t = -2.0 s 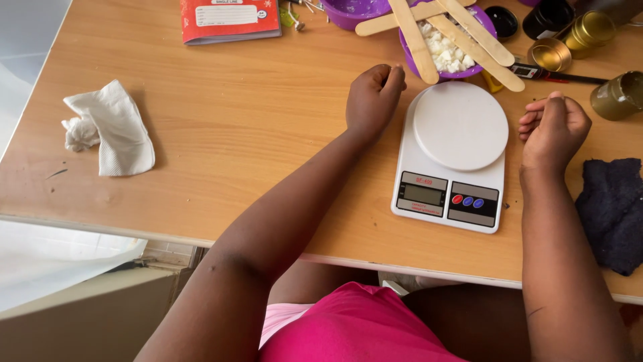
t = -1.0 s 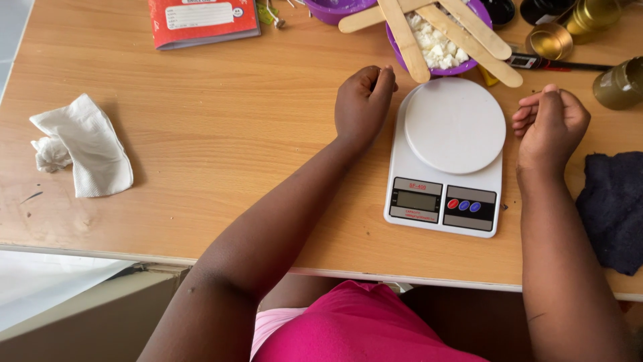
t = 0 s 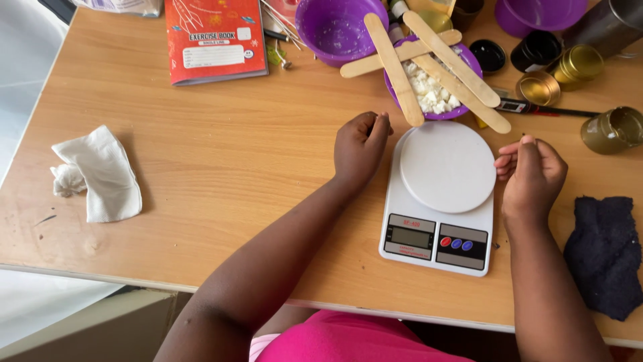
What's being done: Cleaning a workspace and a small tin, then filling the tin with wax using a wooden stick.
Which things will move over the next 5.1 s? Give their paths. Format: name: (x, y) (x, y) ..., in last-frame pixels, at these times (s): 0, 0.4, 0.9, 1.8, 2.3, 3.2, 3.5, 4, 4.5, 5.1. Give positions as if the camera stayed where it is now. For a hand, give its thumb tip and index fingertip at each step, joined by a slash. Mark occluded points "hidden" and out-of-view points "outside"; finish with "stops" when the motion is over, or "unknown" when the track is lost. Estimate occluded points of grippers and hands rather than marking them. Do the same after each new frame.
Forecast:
white digital kitchen scale: (440, 198) (440, 198) (440, 198) (440, 198) (440, 198) (440, 198) (440, 198) (440, 198) (440, 198) (448, 215)
yellow-handled scissors: (480, 123) (480, 123) (480, 123) (480, 123) (480, 123) (468, 121) (472, 126) (525, 166) (517, 171) (536, 181)
left hand: (384, 114)/(389, 139) (386, 116)/(380, 145) (409, 132)/(407, 132) (406, 136)/(405, 142) (412, 140)/(403, 149) (412, 139)/(401, 152) (412, 137)/(402, 151) (408, 136)/(399, 154) (410, 135)/(400, 151) (411, 134)/(405, 135)
right hand: (526, 139)/(503, 153) (523, 141)/(501, 154) (514, 145)/(511, 142) (498, 148)/(494, 145) (496, 150)/(491, 144) (470, 128)/(479, 117) (488, 143)/(492, 137) (553, 189)/(550, 190) (508, 189)/(524, 171) (475, 196)/(500, 190)

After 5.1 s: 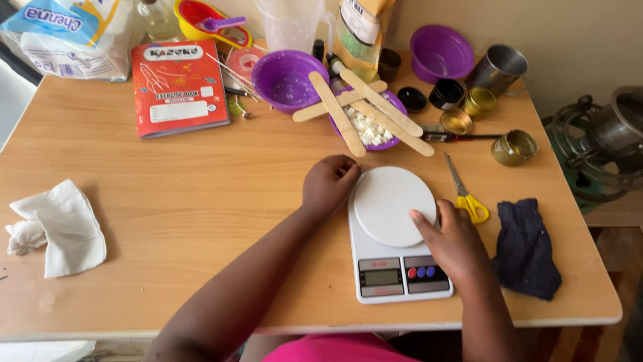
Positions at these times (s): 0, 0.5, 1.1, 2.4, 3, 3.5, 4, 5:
white digital kitchen scale: (399, 234) (340, 251) (209, 200) (194, 195) stops
small gold tin with wax: (477, 105) (477, 105) (477, 105) (479, 105) (499, 90) (380, 243) (380, 237) (369, 208)
gold tin lid: (482, 98) (482, 98) (482, 98) (484, 97) (502, 85) (384, 239) (405, 209) (434, 186)
left hand: (357, 169)/(353, 171) (317, 241)/(288, 203) (195, 174)/(169, 163) (427, 204)/(428, 201) (429, 220)/(429, 214) (385, 278)/(397, 211) (377, 264)/(385, 204) (375, 241)/(368, 186)
right hand: (415, 214)/(436, 208) (369, 238)/(380, 212) (259, 210)/(254, 182) (478, 99)/(504, 85) (485, 91)/(503, 84) (370, 253)/(378, 219) (410, 211)/(396, 197) (424, 199)/(442, 176)

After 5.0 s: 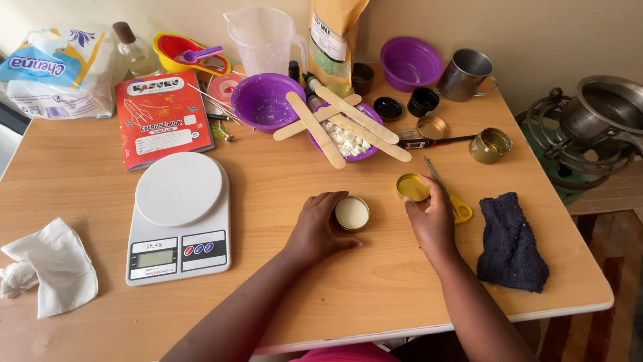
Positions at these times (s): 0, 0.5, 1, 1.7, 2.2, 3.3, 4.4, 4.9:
wooden craft stick: (357, 115) (357, 114) (371, 91) (432, 156) (386, 175) (399, 170) stops
left hand: (360, 246)/(349, 193) (369, 249)/(358, 200) (367, 242)/(360, 199) (356, 250)/(357, 194) (373, 247)/(369, 195) (371, 241)/(367, 200) stops
right hand: (406, 201)/(420, 176) (392, 134)/(398, 134) (421, 110)/(419, 114) (503, 118)/(493, 115) (412, 136)/(405, 137) (445, 124)/(423, 143) (432, 133)/(412, 155) (431, 126)/(413, 150)

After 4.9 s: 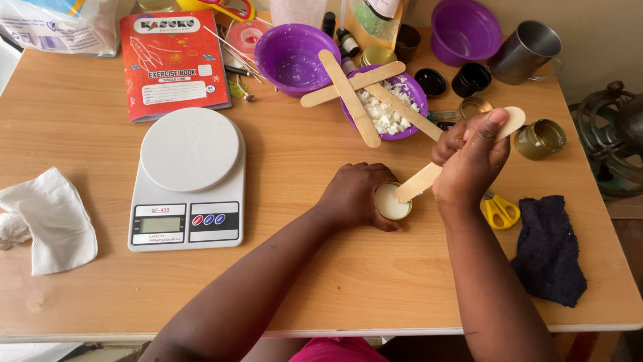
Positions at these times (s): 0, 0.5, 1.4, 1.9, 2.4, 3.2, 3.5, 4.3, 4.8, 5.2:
right hand: (502, 109)/(470, 136) (508, 103)/(475, 129) (521, 120)/(485, 141) (528, 118)/(489, 140) (513, 110)/(479, 136) (505, 105)/(475, 130) (511, 113)/(478, 136) (509, 115)/(475, 140) (499, 107)/(470, 135) (501, 116)/(472, 138)

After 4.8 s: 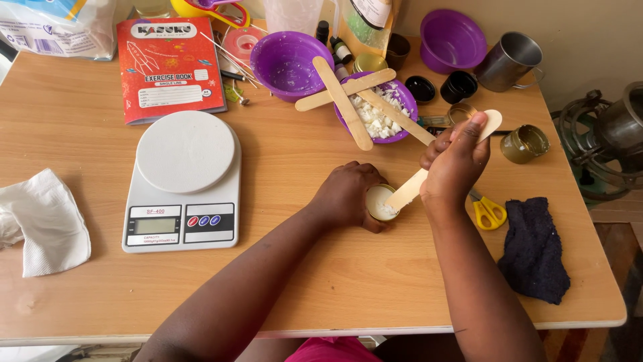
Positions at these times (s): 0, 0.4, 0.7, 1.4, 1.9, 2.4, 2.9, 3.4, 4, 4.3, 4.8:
wooden craft stick: (443, 161) (441, 166) (441, 167) (446, 163) (443, 163) (435, 171) (454, 162) (447, 165) stops
right hand: (483, 112)/(457, 139) (485, 121)/(459, 142) (490, 122)/(461, 143) (482, 114)/(455, 139) (477, 117)/(454, 138) (478, 121)/(453, 143) (496, 116)/(464, 139) (481, 116)/(454, 139) (483, 120)/(460, 138) (484, 123)/(461, 141) (479, 115)/(457, 137)

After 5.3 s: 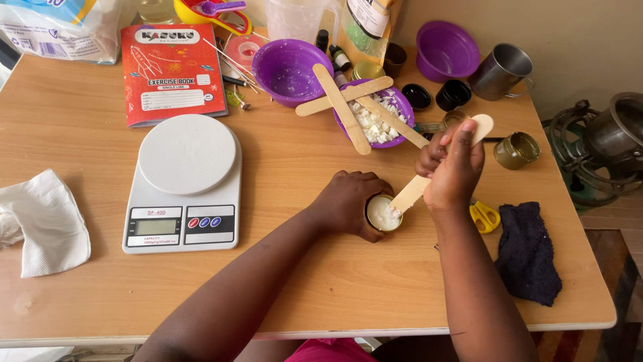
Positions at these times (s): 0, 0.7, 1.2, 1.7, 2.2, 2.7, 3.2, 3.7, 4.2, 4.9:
wooden craft stick: (441, 165) (435, 169) (440, 166) (438, 166) (438, 170) (428, 165) (438, 163) (432, 164) (450, 164) (434, 159)
right hand: (474, 119)/(449, 141) (462, 131)/(446, 141) (475, 124)/(453, 138) (463, 126)/(441, 139) (468, 131)/(451, 142) (447, 133)/(424, 142) (456, 130)/(432, 153) (455, 124)/(434, 146) (476, 129)/(449, 151) (442, 123)/(424, 145)

